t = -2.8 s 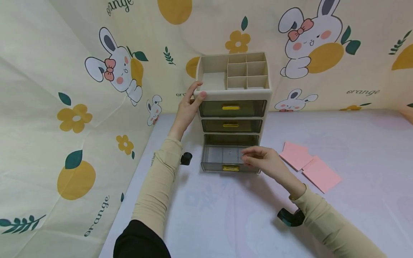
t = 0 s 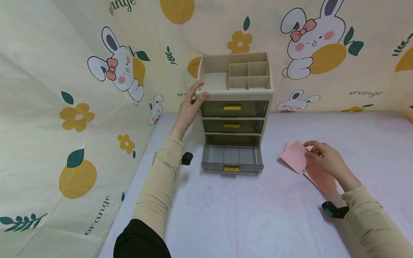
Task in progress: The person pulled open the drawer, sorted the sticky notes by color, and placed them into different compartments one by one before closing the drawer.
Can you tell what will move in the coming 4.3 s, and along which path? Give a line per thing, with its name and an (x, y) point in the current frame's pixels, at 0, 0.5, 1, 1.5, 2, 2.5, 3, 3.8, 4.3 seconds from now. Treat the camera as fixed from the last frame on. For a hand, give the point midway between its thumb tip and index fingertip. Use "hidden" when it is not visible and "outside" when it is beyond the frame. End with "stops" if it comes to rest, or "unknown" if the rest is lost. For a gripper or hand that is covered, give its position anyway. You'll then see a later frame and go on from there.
pink sticky note pad: (296, 156) (298, 151) (291, 143) (276, 137) (249, 138) (232, 145) (222, 152) (219, 156) (218, 159)
right hand: (307, 149) (312, 144) (307, 137) (291, 131) (265, 133) (245, 138) (230, 143) (227, 150) (228, 154)

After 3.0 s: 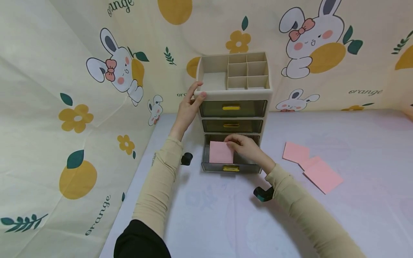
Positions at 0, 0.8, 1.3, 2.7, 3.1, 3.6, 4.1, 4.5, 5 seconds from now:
right hand: (229, 143) (227, 150) (227, 154) (248, 140) (272, 138) (295, 139) (304, 144) (306, 150) (307, 151)

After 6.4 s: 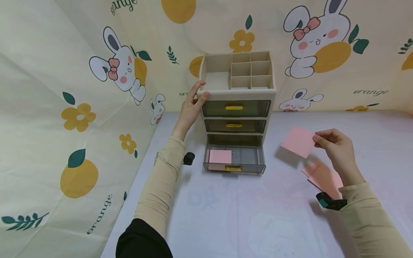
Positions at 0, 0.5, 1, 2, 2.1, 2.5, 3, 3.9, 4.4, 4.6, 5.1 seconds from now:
pink sticky note pad: (299, 142) (286, 141) (260, 144) (244, 155) (243, 156) (243, 157) stops
right hand: (317, 136) (302, 133) (277, 134) (255, 146) (254, 147) (253, 149) (253, 149) (272, 137) (305, 140) (315, 147) (331, 164)

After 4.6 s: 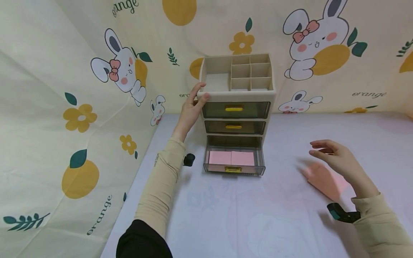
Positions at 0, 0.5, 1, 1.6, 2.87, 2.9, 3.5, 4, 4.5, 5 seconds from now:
pink sticky note pad: (328, 183) (328, 183) (328, 183) (326, 181) (322, 165) (321, 164) (294, 149) (257, 144) (227, 151) (221, 156)
right hand: (314, 148) (330, 165) (339, 181) (342, 182) (342, 157) (341, 156) (312, 142) (275, 136) (241, 142) (231, 149)

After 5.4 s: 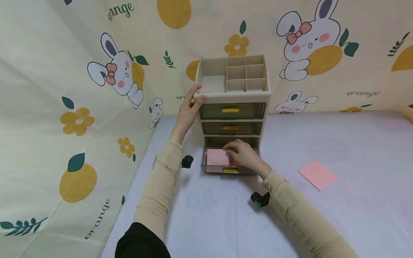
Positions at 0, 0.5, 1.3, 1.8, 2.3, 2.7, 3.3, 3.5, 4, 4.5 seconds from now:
pink sticky note pad: (318, 176) (318, 176) (318, 176) (318, 176) (318, 176) (318, 176) (318, 176) (310, 174) (309, 173) (308, 169)
right hand: (228, 151) (229, 151) (234, 147) (264, 145) (297, 149) (321, 158) (332, 174) (332, 177) (332, 177) (331, 168)

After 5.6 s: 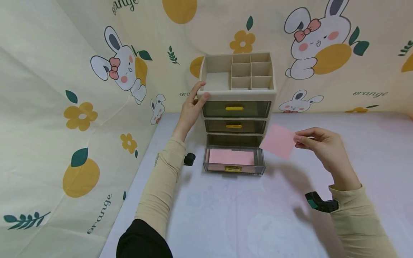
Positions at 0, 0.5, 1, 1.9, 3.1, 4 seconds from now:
pink sticky note pad: (279, 141) (250, 145) (247, 154) (244, 157) stops
right hand: (298, 137) (267, 137) (257, 144) (254, 149) (244, 171) unknown

